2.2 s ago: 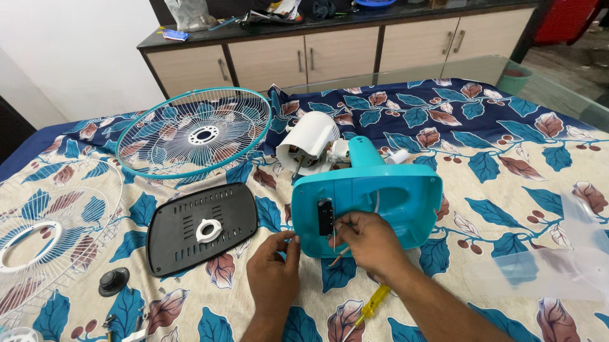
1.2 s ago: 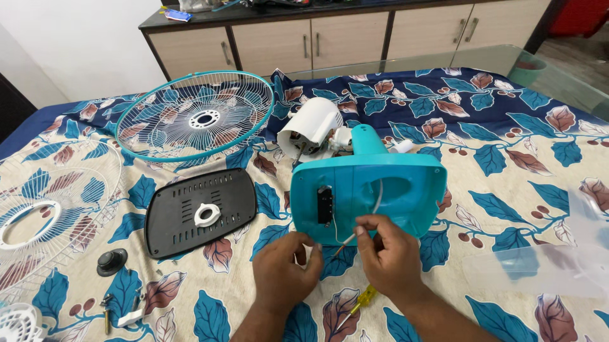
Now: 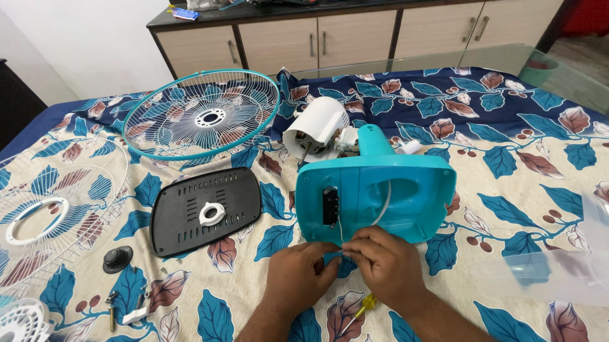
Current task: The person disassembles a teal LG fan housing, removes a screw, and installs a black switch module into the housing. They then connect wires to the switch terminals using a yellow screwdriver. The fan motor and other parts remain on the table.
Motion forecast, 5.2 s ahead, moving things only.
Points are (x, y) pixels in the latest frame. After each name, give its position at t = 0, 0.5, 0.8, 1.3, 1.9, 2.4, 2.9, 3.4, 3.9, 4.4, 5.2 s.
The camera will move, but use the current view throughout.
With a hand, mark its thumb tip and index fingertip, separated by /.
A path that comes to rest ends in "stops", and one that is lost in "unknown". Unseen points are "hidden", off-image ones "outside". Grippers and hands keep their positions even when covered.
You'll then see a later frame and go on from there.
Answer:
left hand: (339, 263)/(336, 250) (341, 251)/(338, 248) (340, 248)/(333, 247) (334, 246)/(329, 244) (333, 251)/(330, 238) (332, 249)/(330, 243) (337, 251)/(329, 246) (330, 246)/(324, 246) (339, 267)/(330, 247) (339, 257)/(329, 253) (331, 251)/(327, 247)
right hand: (347, 253)/(348, 247) (351, 251)/(350, 236) (355, 247)/(352, 240) (355, 246)/(353, 234) (348, 249)/(351, 241) (348, 254)/(353, 248) (348, 253)/(349, 244) (357, 264)/(347, 265) (348, 259)/(349, 250) (344, 277)/(343, 251) (344, 261)/(349, 255)

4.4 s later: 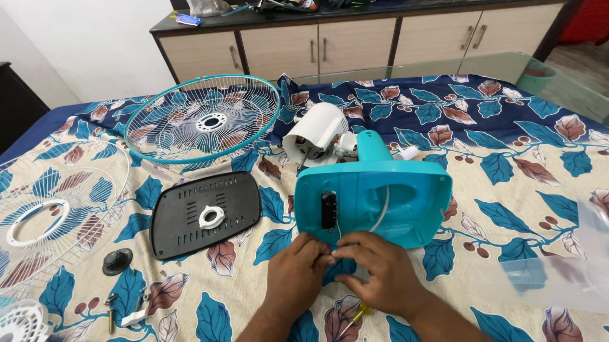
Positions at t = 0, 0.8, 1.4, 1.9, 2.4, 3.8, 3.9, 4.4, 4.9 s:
left hand: (337, 258)/(327, 254) (329, 252)/(324, 248) (334, 251)/(325, 261) (341, 261)/(330, 249) (334, 250)/(323, 261) (327, 248)/(318, 263) (321, 243)/(312, 264) (335, 250)/(329, 253) (331, 250)/(318, 265)
right hand: (341, 278)/(340, 252) (341, 262)/(346, 256) (340, 262)/(343, 259) (343, 258)/(346, 252) (337, 269)/(344, 261) (340, 270)/(341, 262) (337, 267)/(341, 260) (341, 265)/(346, 256) (338, 275)/(339, 267)

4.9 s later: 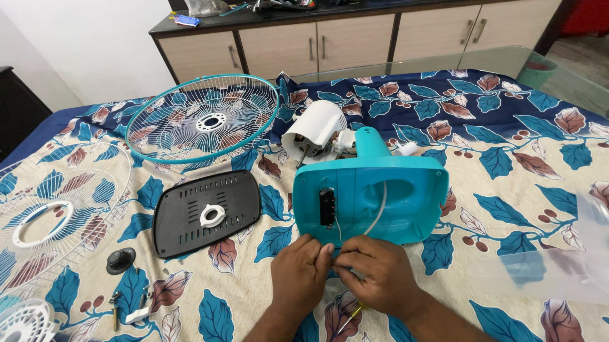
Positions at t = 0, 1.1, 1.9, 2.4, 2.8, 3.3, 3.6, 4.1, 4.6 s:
white cable with thin wire ends: (372, 225) (375, 220) (375, 219) (384, 204) (385, 203) (385, 204) (384, 203) (383, 198) (383, 196)
left hand: (331, 247)/(319, 262) (330, 246)/(328, 247) (325, 242)/(317, 254) (299, 224)/(287, 225) stops
right hand: (338, 271)/(339, 263) (339, 260)/(345, 252) (338, 255)/(341, 248) (341, 228)/(346, 223) (341, 225)/(345, 223) (340, 224)/(345, 222) (337, 222)/(343, 220) (329, 224)/(339, 203) (330, 224)/(341, 212)

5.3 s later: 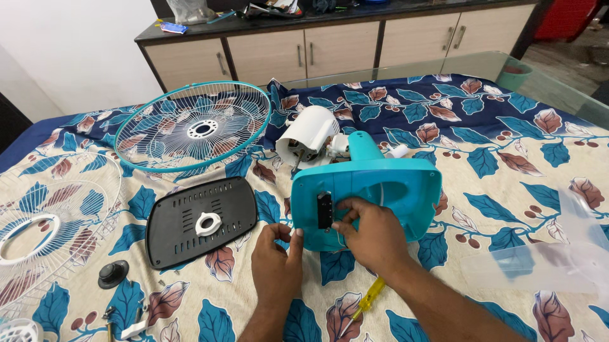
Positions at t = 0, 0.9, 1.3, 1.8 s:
white cable with thin wire ends: (382, 201) (379, 215) (377, 224) (378, 221)
left hand: (300, 231)/(289, 233) (316, 245)/(306, 244) (338, 264)/(337, 254) (338, 258)/(335, 256)
right hand: (334, 225)/(338, 213) (354, 246)/(349, 232) (349, 258)/(347, 245) (353, 256)/(352, 244)

